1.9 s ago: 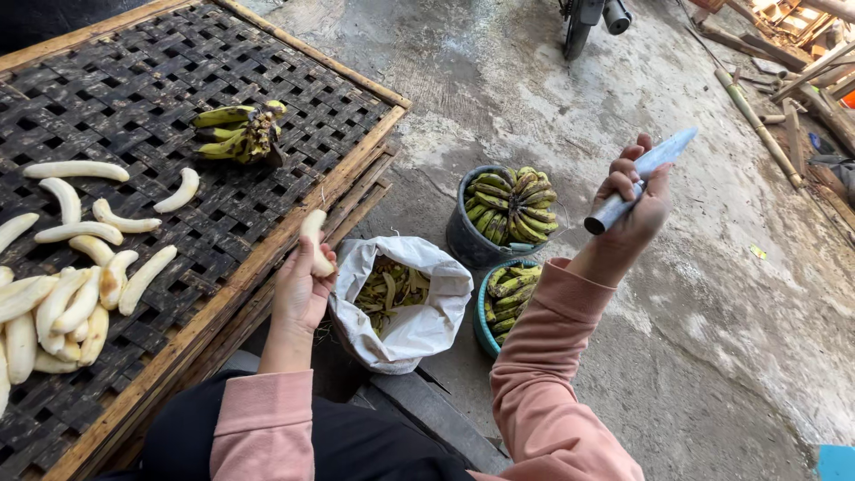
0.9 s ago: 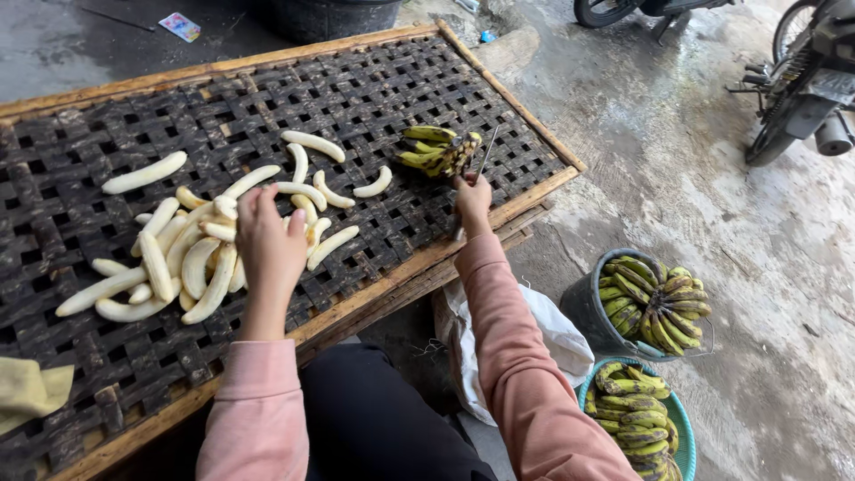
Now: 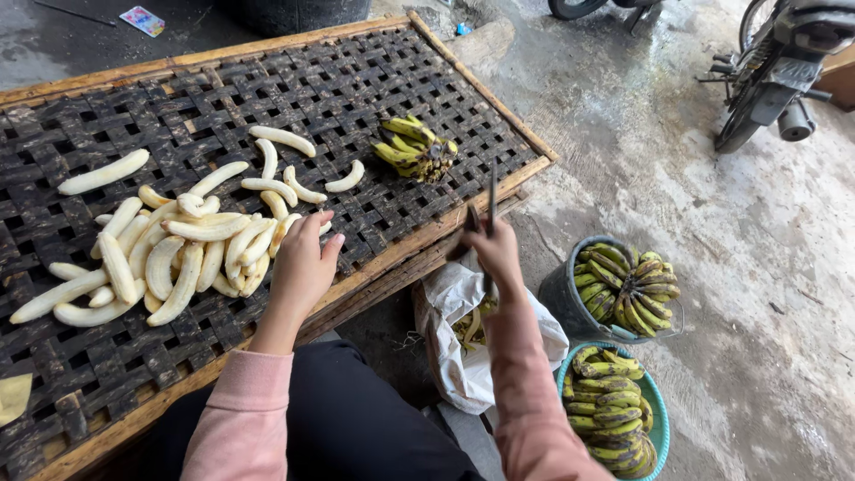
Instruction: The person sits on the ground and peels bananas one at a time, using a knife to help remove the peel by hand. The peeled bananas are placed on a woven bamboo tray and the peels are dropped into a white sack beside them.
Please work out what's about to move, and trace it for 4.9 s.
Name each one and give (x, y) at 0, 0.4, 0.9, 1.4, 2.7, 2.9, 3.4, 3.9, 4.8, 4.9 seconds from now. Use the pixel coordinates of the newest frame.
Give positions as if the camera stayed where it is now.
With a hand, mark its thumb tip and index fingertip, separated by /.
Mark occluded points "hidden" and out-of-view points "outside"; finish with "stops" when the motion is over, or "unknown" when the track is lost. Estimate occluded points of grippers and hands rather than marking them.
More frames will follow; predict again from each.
kitchen knife: (492, 220) (501, 318) (507, 349) (502, 308) (513, 322) (515, 319) (489, 318) (497, 325) (471, 290) (476, 289)
small banana: hidden hidden (379, 163) (468, 258) (459, 283) (466, 291) (467, 294) (474, 298) (463, 283) (462, 283)
left hand: (341, 237)/(330, 215) (382, 181)/(392, 159) (403, 181)/(400, 167) (458, 239)/(471, 245) (470, 298)/(467, 277) (472, 295)/(466, 278) (464, 295)/(472, 294) (471, 299)/(477, 292) (466, 293)/(463, 272) (466, 293)/(466, 275)
right hand: (465, 239)/(469, 232) (490, 342)/(503, 328) (497, 368)/(508, 354) (493, 328)/(522, 290) (517, 313)/(523, 310) (519, 316)/(519, 300) (489, 347)/(500, 305) (509, 337)/(497, 307) (474, 307)/(483, 298) (476, 307)/(485, 298)

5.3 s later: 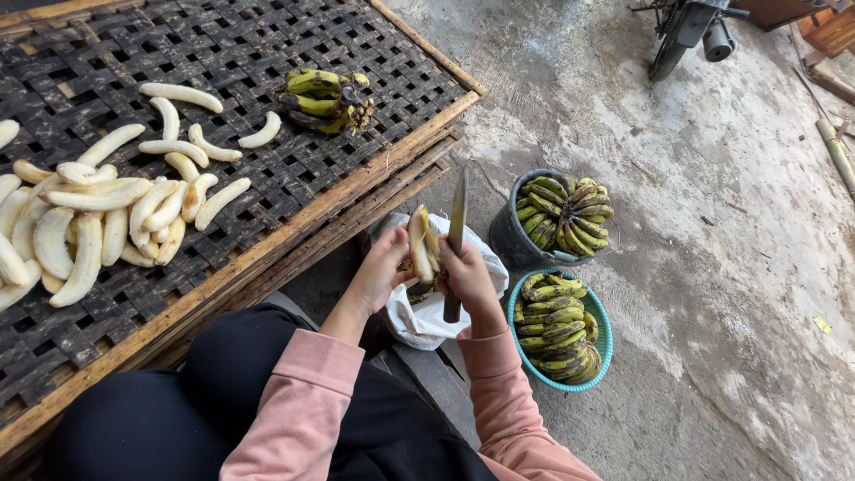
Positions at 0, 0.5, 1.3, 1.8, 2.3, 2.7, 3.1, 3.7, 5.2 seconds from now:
kitchen knife: (456, 240) (480, 261) (457, 241) (496, 229) (489, 249) (497, 242) (485, 250) (491, 246) (450, 239)
small banana: (419, 244) (386, 228) (409, 230) (425, 251) (460, 251) (468, 254) (460, 255) (475, 236) (256, 189)
banana peel: hidden (448, 242) (459, 230) (465, 222) hidden hidden hidden hidden hidden
left hand: (406, 238)/(418, 230) (391, 227)/(398, 216) (411, 229)/(402, 210) (417, 248)/(435, 237) (428, 253)/(428, 246) (448, 254)/(460, 234) (457, 242)/(455, 234) (433, 270)/(430, 267) (427, 229)/(423, 217)
right hand: (441, 244)/(431, 250) (471, 256)/(464, 254) (435, 254)/(437, 245) (487, 242)/(482, 241) (469, 243)/(468, 245) (473, 251)/(471, 243) (463, 255)/(465, 255) (473, 240)/(476, 233) (433, 252)/(436, 237)

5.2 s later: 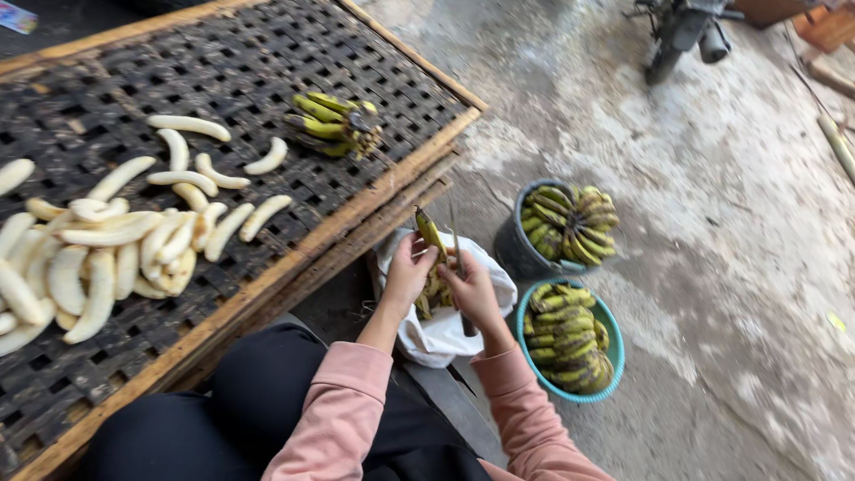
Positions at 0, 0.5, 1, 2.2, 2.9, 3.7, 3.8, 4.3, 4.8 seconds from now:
kitchen knife: (457, 254) (458, 254) (465, 262) (431, 272) (441, 261) (473, 265) (496, 260) (467, 249) (483, 310)
small banana: (430, 235) (435, 252) (432, 257) (409, 245) (416, 248) (422, 256) (414, 254) (432, 259) (370, 240)
banana peel: hidden hidden hidden hidden hidden (448, 263) (477, 244) (469, 256) (462, 268)
left hand: (433, 245)/(429, 233) (430, 260)/(424, 237) (432, 258)/(442, 242) (407, 247)/(417, 235) (417, 255)/(419, 241) (430, 263)/(429, 248) (420, 259)/(419, 241) (442, 269)/(434, 253) (349, 234)/(362, 221)
right hand: (440, 268)/(442, 252) (456, 271)/(467, 236) (478, 249)/(455, 254) (440, 285)/(431, 256) (432, 263)/(433, 256) (463, 256)/(452, 271) (489, 250)/(475, 259) (448, 244)/(441, 247) (477, 261)/(479, 266)

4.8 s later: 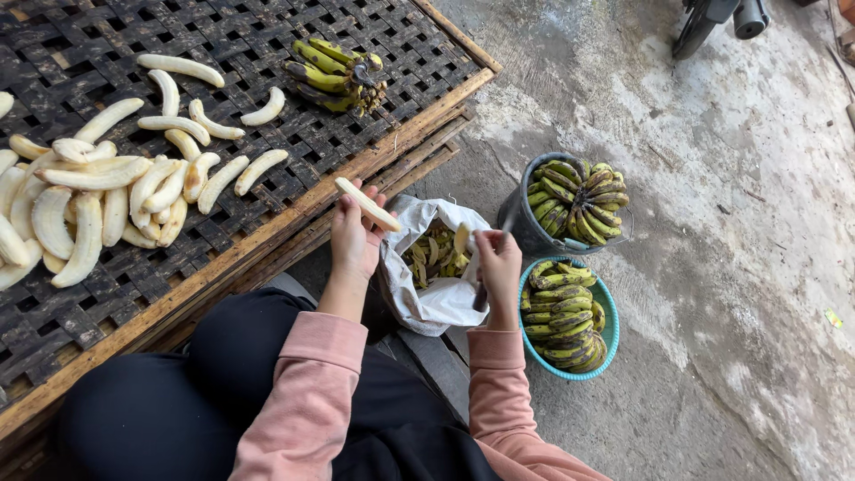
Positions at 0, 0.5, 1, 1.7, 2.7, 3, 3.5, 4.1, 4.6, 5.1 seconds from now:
kitchen knife: (481, 283) (436, 190) (469, 222) (341, 107) (454, 234) (446, 218) (450, 211) (449, 262) (432, 254) (414, 255)
small banana: (369, 204) (398, 212) (356, 198) (142, 141) stops
small banana: hidden hidden hidden hidden (421, 201) (393, 192) (403, 199) (411, 207) (412, 217) (424, 226)
left hand: (349, 197)/(363, 184) (397, 201)/(404, 181) (362, 194)/(355, 177) (275, 152)/(228, 144) (430, 214)/(427, 194) (417, 215)/(432, 200) (426, 223)/(438, 207) (390, 192)/(400, 178) (394, 192)/(423, 201) (412, 204)/(434, 220)
right hand: (478, 233)/(480, 238) (411, 205)/(412, 205) (453, 220)/(459, 211) (349, 94)/(353, 92) (463, 226)/(461, 196) (452, 239)/(465, 202) (453, 231)/(459, 213) (458, 244)/(446, 262) (443, 274)/(451, 225) (427, 274)/(420, 234)

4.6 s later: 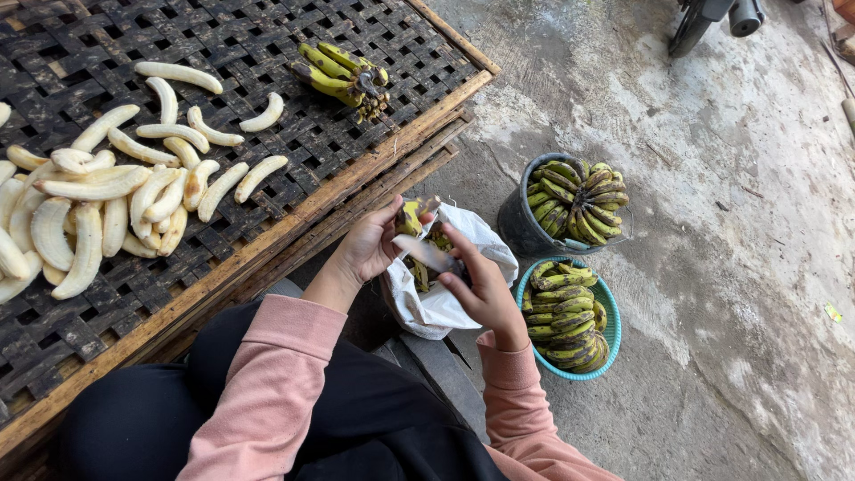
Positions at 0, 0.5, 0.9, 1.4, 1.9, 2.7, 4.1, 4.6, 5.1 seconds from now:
kitchen knife: (434, 258) (416, 259) (486, 238) (454, 219) (420, 200) (467, 192) (449, 203) (459, 217) (486, 244)
small banana: (413, 220) (425, 229) (411, 228) (420, 216) (419, 230) (421, 203) (423, 200) (428, 208) (417, 208)
left hand: (394, 195)/(423, 204) (412, 208)/(435, 223) (405, 205)/(425, 203) (408, 206)/(421, 187) (415, 208)/(433, 198) (423, 214)/(429, 202) (429, 214)/(425, 194) (428, 211)/(418, 188) (409, 195)/(403, 182)
right hand: (445, 277)/(452, 228) (429, 278)/(421, 238) (496, 226)/(478, 219) (459, 229)/(466, 192) (436, 226)/(440, 183) (439, 201)/(439, 190) (424, 220)/(423, 220) (437, 220)/(435, 221) (464, 235)/(464, 238)

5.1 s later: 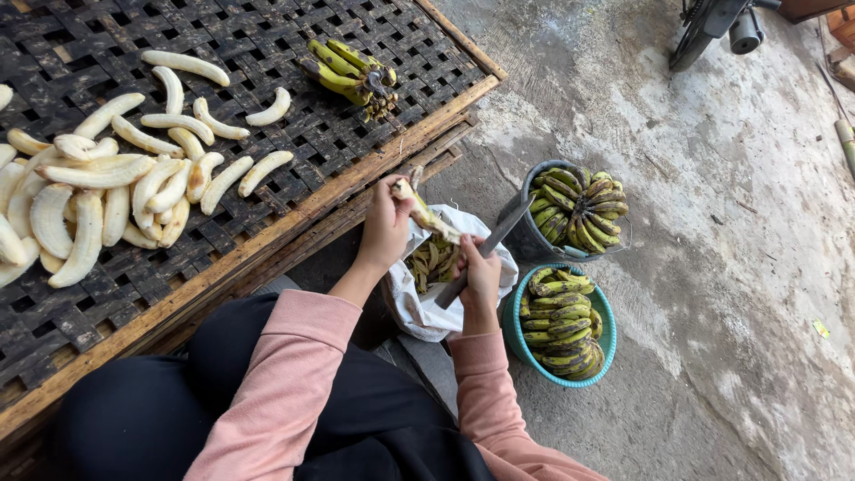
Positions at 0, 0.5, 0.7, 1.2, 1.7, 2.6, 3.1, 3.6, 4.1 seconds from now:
kitchen knife: (486, 249) (453, 233) (454, 239) (468, 243) (475, 231) (457, 223) (510, 250) (438, 163) (335, 79)
small banana: (419, 210) (419, 210) (420, 219) (419, 213) (419, 231) (432, 218) (392, 195) (300, 151) hidden
banana peel: hidden hidden hidden hidden (447, 234) (465, 232) (473, 231) hidden hidden
left hand: (412, 196)/(407, 183) (422, 205)/(408, 191) (424, 206)/(411, 192) (424, 207)/(417, 196) (424, 238)/(431, 228) (426, 234)/(425, 208) (371, 180)/(386, 181) (279, 147)/(278, 139) (260, 128)/(209, 103)
right hand: (465, 239)/(464, 241) (432, 239)/(445, 226) (440, 227)/(443, 225) (438, 247)/(440, 240) (467, 228)/(468, 226) (442, 211)/(446, 206) (504, 232)/(499, 230) (416, 181)/(423, 168) (347, 75)/(348, 67)

